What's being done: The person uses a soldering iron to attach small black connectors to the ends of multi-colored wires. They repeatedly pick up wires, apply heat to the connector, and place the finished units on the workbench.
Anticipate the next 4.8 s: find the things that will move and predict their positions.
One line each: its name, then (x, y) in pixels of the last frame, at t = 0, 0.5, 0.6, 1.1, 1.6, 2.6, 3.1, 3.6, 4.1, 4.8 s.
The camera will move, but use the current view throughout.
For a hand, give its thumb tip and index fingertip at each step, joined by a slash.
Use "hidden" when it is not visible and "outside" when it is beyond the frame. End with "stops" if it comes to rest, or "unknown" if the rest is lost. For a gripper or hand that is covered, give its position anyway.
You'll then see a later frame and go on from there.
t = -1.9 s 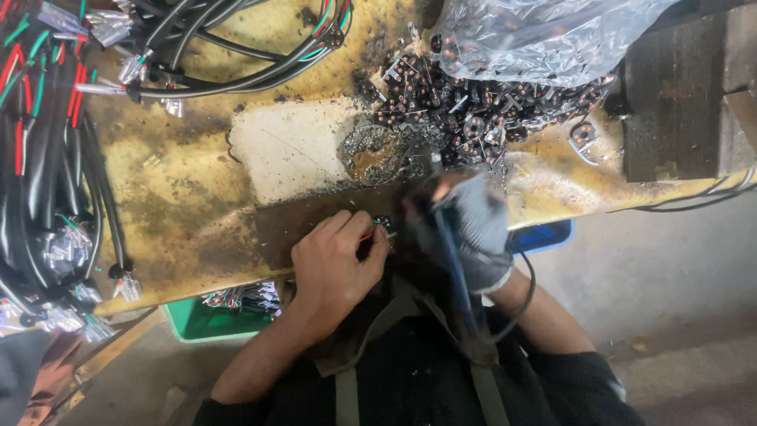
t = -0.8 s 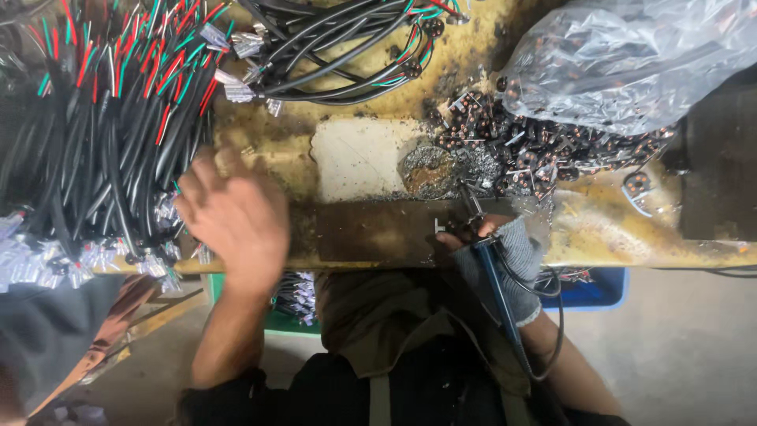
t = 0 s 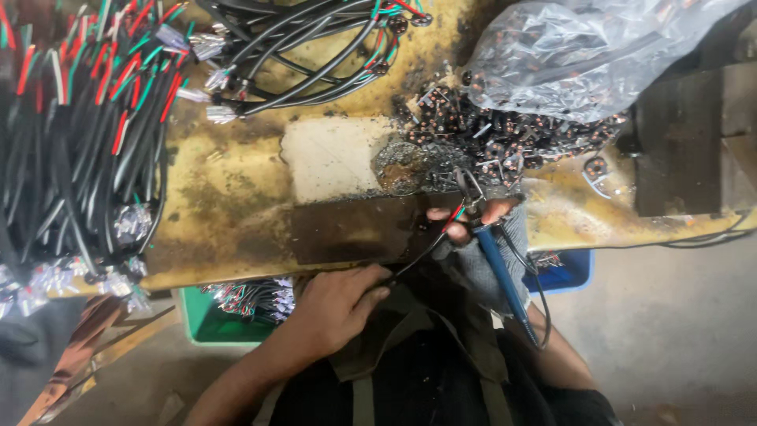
blue soldering iron: (488, 246) (471, 253) (473, 252) (469, 255) (473, 253) (472, 268) (466, 278) (477, 304) (505, 302) (492, 312)
black cable with colored wires: (408, 265) (393, 254) (383, 251) (387, 252) (388, 250) (375, 221) (387, 245) (392, 246) stops
small black connector: (433, 221) (433, 221) (433, 221) (433, 221) (433, 221) (419, 228) (420, 236) stops
left hand: (377, 279)/(375, 264) (408, 251)/(404, 240) (406, 246)/(401, 236) (400, 243)/(392, 236) (402, 244)/(397, 241) (394, 213)/(385, 210) (410, 239)/(400, 236) (414, 242)/(405, 237) (417, 243)/(411, 238) (420, 247)/(410, 239)
right hand: (450, 233)/(476, 222) (425, 244)/(461, 226) (425, 241)/(462, 225) (428, 235)/(460, 226) (425, 235)/(465, 216) (431, 245)/(454, 241) (434, 266)/(463, 242) (458, 278)/(468, 279) (479, 272)/(485, 275) (472, 285)/(481, 284)

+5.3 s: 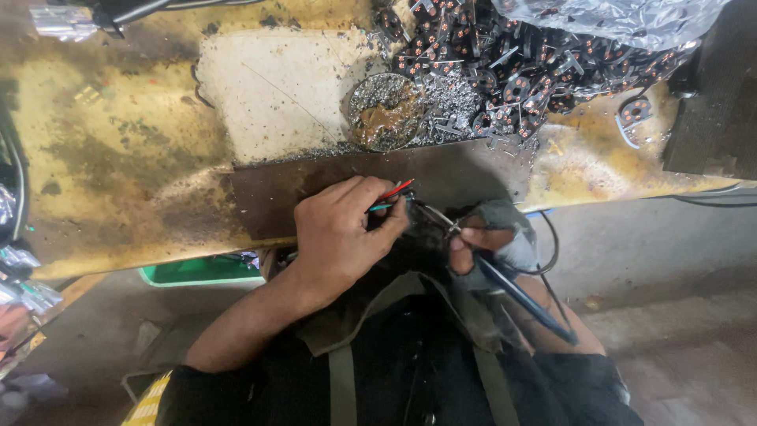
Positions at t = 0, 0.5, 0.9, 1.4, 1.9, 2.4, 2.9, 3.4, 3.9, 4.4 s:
blue soldering iron: (487, 263) (493, 265) (456, 257) (441, 252) (446, 216) (429, 241) (442, 211) (429, 218) (422, 234) (433, 228)
black cable with colored wires: (375, 208) (377, 210) (376, 210) (375, 210) (364, 202) (351, 207) (351, 207) (342, 166) (355, 220) (356, 205)
small black connector: (407, 195) (407, 195) (407, 195) (407, 195) hidden hidden hidden (389, 177) (387, 189) (392, 188)
left hand: (402, 200)/(389, 192) (402, 203)/(389, 194) (402, 203)/(390, 196) (400, 204)/(386, 197) (392, 196)/(375, 197) (377, 199)/(376, 186) (379, 194)/(380, 184) (369, 152)/(351, 157) (380, 204)/(380, 199) (378, 198)/(369, 198)
right hand: (455, 232)/(465, 239) (463, 233)/(468, 241) (441, 248)/(440, 242) (432, 254)/(422, 244) (389, 197)/(415, 186) (405, 210)/(410, 218) (389, 185)/(423, 170) (380, 192)/(414, 190) (391, 216)/(407, 190) (422, 188)/(408, 191)

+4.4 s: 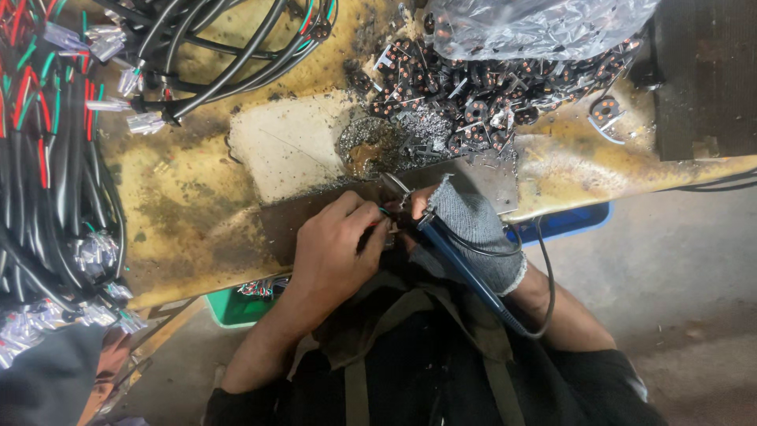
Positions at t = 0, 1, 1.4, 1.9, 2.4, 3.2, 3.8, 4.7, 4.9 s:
blue soldering iron: (444, 246) (477, 272) (507, 283) (486, 285) (481, 276) (506, 177) (492, 204) (457, 207) (464, 201)
black cable with colored wires: (368, 232) (386, 231) (390, 238) (385, 234) (382, 230) (390, 220) (395, 214) (385, 221) (386, 224)
left hand: (387, 223)/(379, 224) (402, 221)/(391, 225) (404, 229)/(390, 234) (400, 224)/(388, 229) (396, 219)/(384, 224) (404, 213)/(390, 214) (407, 210)/(394, 211) (398, 214)/(385, 216) (399, 214)/(387, 217)
right hand: (426, 210)/(417, 215) (456, 251)/(457, 250) (473, 266)/(478, 260) (454, 262)/(459, 260) (452, 247)/(457, 242) (507, 139)/(484, 117) (471, 181)/(459, 161) (444, 183)/(438, 156) (439, 191)/(446, 161)

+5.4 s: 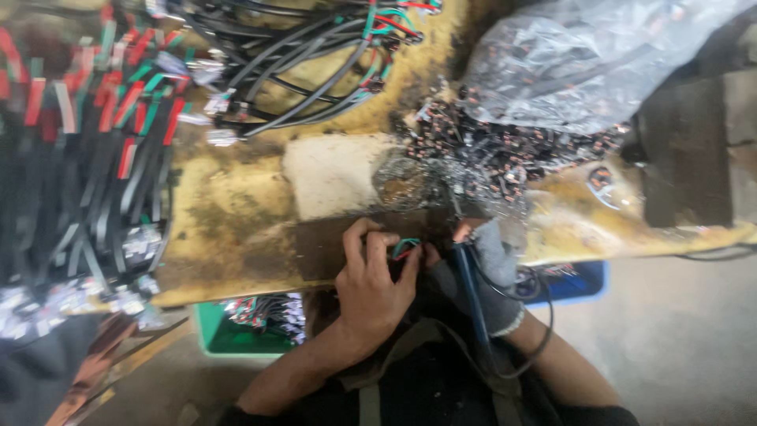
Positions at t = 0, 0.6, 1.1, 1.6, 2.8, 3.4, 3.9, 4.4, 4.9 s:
blue soldering iron: (466, 272) (464, 261) (467, 263) (498, 263) (479, 266) (483, 275) (466, 285) (479, 295) (482, 322)
black cable with colored wires: hidden hidden (172, 233) (404, 278) (393, 264) (396, 272) (370, 240) (390, 266) (399, 264)
small black connector: hidden (421, 233) (418, 232) (417, 237) (417, 237) (417, 237) (416, 246) (420, 251) (420, 251)
left hand: (415, 250)/(396, 240) (185, 195)/(168, 199) (203, 205)/(206, 199) (403, 297)/(395, 305) (414, 251)/(406, 247) (412, 265)/(409, 252) (386, 231)/(377, 224) (407, 262)/(403, 246) (417, 263)/(407, 253)
right hand: (430, 245)/(451, 231) (424, 233)/(453, 219) (429, 233)/(449, 230) (437, 252)/(474, 233) (431, 250)/(464, 231) (434, 255)/(466, 243) (433, 271)/(445, 273) (445, 274)/(467, 257) (457, 291)/(461, 301)

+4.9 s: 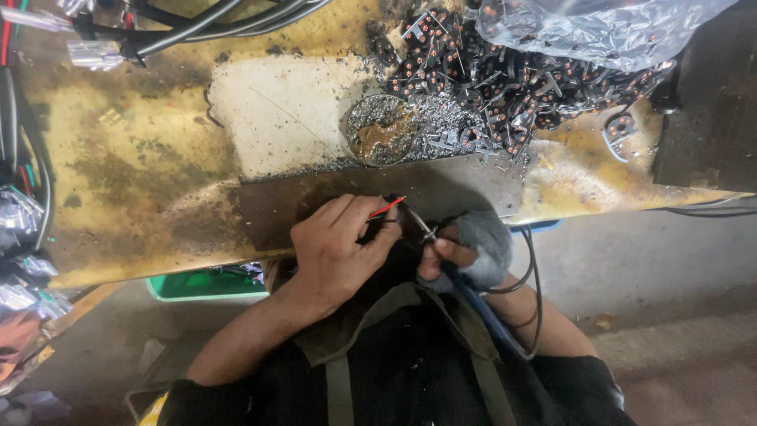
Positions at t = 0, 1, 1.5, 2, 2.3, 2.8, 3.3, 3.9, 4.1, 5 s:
blue soldering iron: (459, 275) (486, 279) (485, 282) (483, 272) (455, 262) (475, 252) (441, 250) (463, 233) (464, 239) (440, 248)
black cable with colored wires: (373, 220) (387, 229) (389, 230) (389, 229) (391, 225) (385, 221) (374, 217) (361, 228) (358, 236) (346, 213)
small black connector: (396, 205) (396, 205) (396, 205) (396, 205) (396, 205) (396, 205) (387, 192) (389, 201) (388, 210) (395, 200)
left hand: (393, 219)/(382, 208) (405, 228)/(388, 212) (406, 229)/(388, 209) (405, 228)/(386, 208) (410, 225)/(389, 210) (400, 224)/(384, 206) (388, 215)/(385, 199) (384, 225)/(384, 214) (386, 220)/(383, 216) (371, 189)/(362, 198)
right hand: (434, 242)/(437, 253) (458, 252)/(464, 253) (472, 246)/(470, 256) (464, 247)/(459, 250) (424, 256)/(449, 241) (414, 238)/(446, 233) (407, 226)/(425, 223) (395, 215)/(437, 195) (393, 222)/(418, 209) (394, 222)/(422, 220)

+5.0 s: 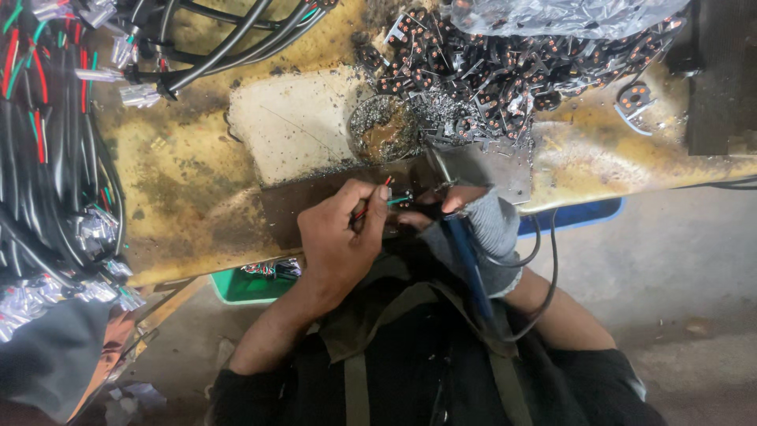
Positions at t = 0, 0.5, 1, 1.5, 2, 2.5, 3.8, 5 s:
blue soldering iron: (461, 243) (449, 247) (455, 248) (501, 271) (511, 268) (502, 281) (512, 267) (491, 195)
black cable with colored wires: (362, 213) (376, 233) (375, 221) (388, 226) (395, 222) (397, 224) (389, 219) (390, 204)
small black connector: (408, 198) (396, 201) (395, 211) (401, 202) (404, 202) (406, 203) (401, 202) (406, 192)
left hand: (383, 189)/(377, 198) (403, 225)/(404, 222) (391, 210)/(378, 212) (404, 214)/(390, 215) (409, 211)/(394, 214) (408, 213)/(393, 215) (402, 209)/(386, 214) (405, 193)/(389, 197)
right hand: (413, 220)/(441, 216) (416, 229)/(427, 211) (424, 226)/(444, 200) (468, 245)/(469, 261) (485, 237)/(488, 235) (481, 258)/(486, 264) (473, 231)/(478, 239) (457, 151)/(477, 153)

